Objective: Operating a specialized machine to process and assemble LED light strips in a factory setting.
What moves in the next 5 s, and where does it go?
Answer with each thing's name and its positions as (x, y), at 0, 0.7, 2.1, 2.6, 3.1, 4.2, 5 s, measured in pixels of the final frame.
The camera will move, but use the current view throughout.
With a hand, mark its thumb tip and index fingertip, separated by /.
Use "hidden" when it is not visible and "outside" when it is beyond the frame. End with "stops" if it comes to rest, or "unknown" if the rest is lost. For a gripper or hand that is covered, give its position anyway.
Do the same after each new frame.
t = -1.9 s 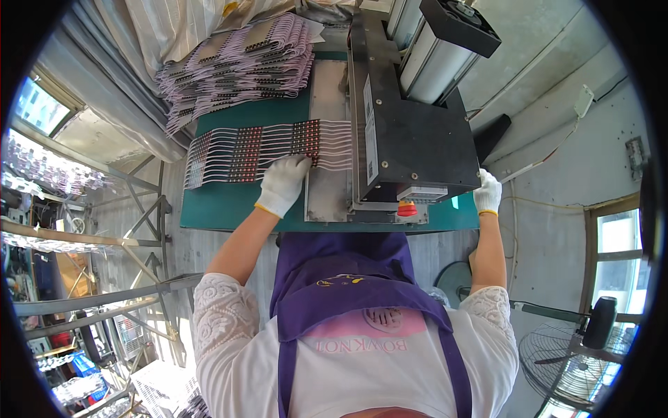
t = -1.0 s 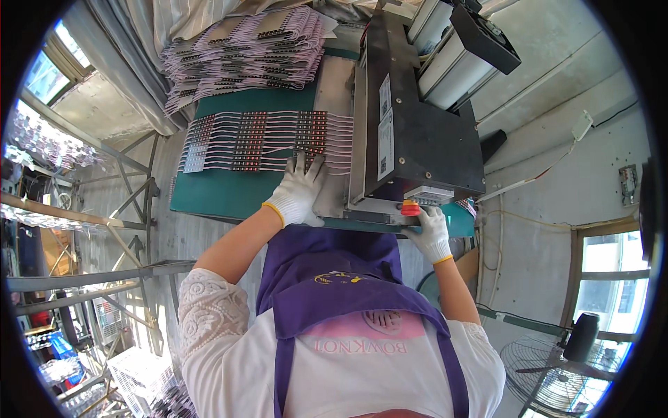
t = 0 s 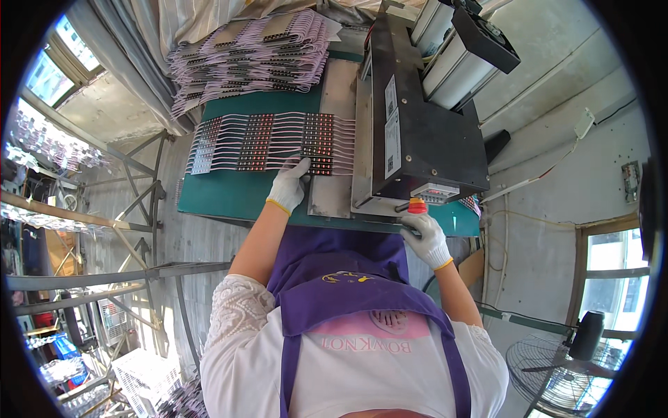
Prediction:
left hand: (307, 159)/(306, 157) (309, 156)/(309, 155) (304, 150)/(305, 151) (314, 151)/(311, 148) (302, 159)/(307, 156) (247, 167)/(260, 157) (286, 164)/(286, 153)
right hand: (406, 233)/(407, 220) (430, 210)/(433, 206) (429, 190)/(432, 178) (433, 197)/(434, 190) (326, 206)/(320, 186) (349, 257)/(350, 257) (383, 247)/(380, 243)

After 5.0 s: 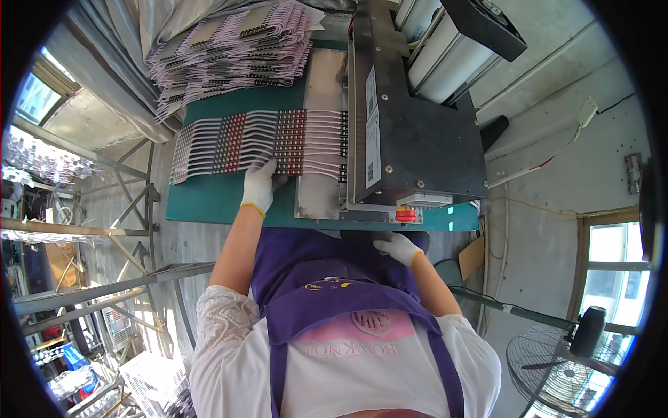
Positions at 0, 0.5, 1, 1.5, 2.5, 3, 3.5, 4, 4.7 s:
left hand: (275, 162)/(275, 150) (296, 158)/(299, 148) (290, 164)/(297, 163) (329, 226)/(324, 178) (324, 223)/(323, 179) (283, 180)/(258, 156) (190, 169)/(195, 167) (188, 153)/(188, 143) (280, 181)/(269, 176)
right hand: (379, 244)/(376, 239) (415, 172)/(416, 162) unknown

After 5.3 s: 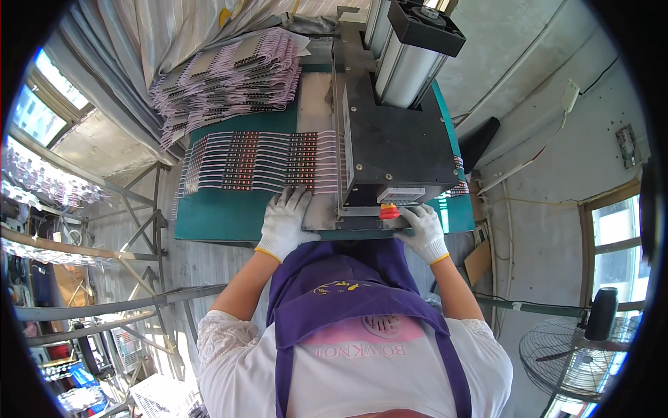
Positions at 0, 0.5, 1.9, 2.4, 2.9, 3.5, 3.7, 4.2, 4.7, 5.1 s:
left hand: (316, 236)/(308, 192) (315, 235)/(305, 193) (185, 177)/(187, 168) (262, 197)/(264, 196) (317, 236)/(313, 193) (320, 233)/(315, 191) (273, 195)/(252, 174) (256, 196)/(242, 179) (245, 201)/(242, 179) (253, 188)/(261, 170)
right hand: (402, 234)/(404, 208) (406, 223)/(412, 208) (425, 184)/(424, 174) (467, 179)/(467, 170) (401, 236)/(405, 207) (401, 236)/(405, 209) (402, 230)/(408, 207) (420, 181)/(412, 162) (423, 179)/(421, 168) (445, 166)/(445, 151)

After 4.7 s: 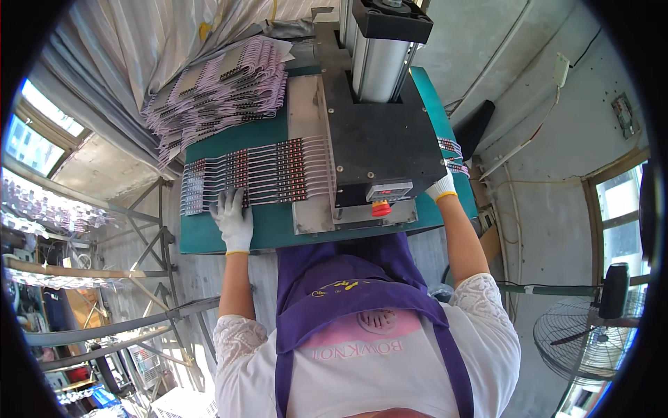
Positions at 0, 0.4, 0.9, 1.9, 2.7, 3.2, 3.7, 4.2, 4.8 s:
left hand: (247, 210)/(241, 189) (252, 197)/(258, 179) (320, 226)/(309, 190) (264, 201)/(244, 185) (190, 191)/(188, 184) (224, 190)/(233, 193) (317, 239)/(310, 199) (315, 238)/(310, 197) (268, 205)/(248, 186)
right hand: (423, 170)/(420, 160) (443, 155)/(441, 140) (418, 213)/(422, 185) (429, 156)/(420, 134) (423, 162)/(418, 153) (471, 151)/(468, 144) (474, 162)/(475, 157) (405, 230)/(406, 207) (409, 218)/(410, 198)

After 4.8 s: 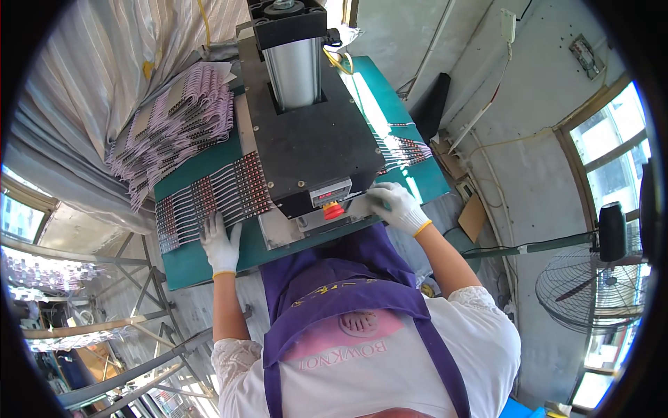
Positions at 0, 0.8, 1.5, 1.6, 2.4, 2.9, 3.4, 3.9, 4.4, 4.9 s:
left hand: (240, 226)/(218, 211) (163, 240)/(167, 229) (174, 222)/(171, 213) (189, 225)/(189, 217) (294, 249)/(275, 211) (280, 234)/(267, 209) (169, 246)/(173, 239) (158, 237)/(154, 229) (179, 220)/(175, 211) (296, 250)/(278, 210)
right hand: (379, 209)/(375, 190) (385, 167)/(380, 151) (407, 145)/(405, 132) (424, 138)/(421, 126) (376, 221)/(369, 194) (383, 184)/(379, 168) (383, 165)/(379, 154) (379, 164)/(379, 153) (408, 144)/(406, 133) (404, 177)/(406, 155)

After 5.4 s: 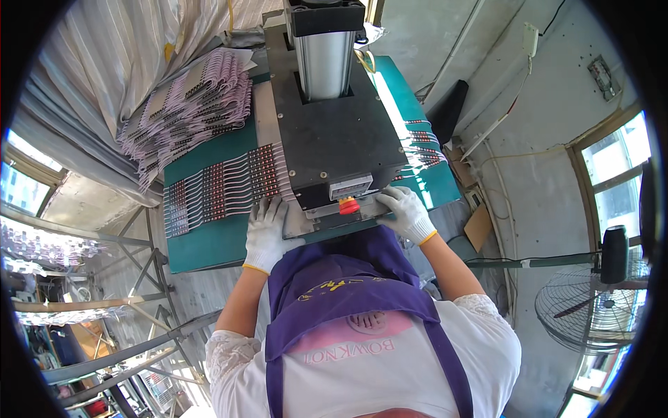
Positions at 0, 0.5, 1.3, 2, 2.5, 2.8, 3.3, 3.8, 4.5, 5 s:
left hand: (300, 242)/(285, 202) (300, 241)/(280, 205) (174, 224)/(178, 218) (181, 210)/(186, 210) (300, 244)/(281, 196) (299, 242)/(281, 198) (296, 237)/(278, 200) (246, 217)/(226, 203) (235, 215)/(224, 200) (232, 213)/(232, 201)
right hand: (385, 220)/(383, 195) (395, 185)/(392, 167) (396, 169)/(392, 153) (422, 148)/(420, 135) (449, 147)/(447, 137) (398, 197)/(400, 171) (380, 219)/(377, 193) (389, 194)/(385, 175) (395, 164)/(392, 150) (412, 145)/(409, 130)

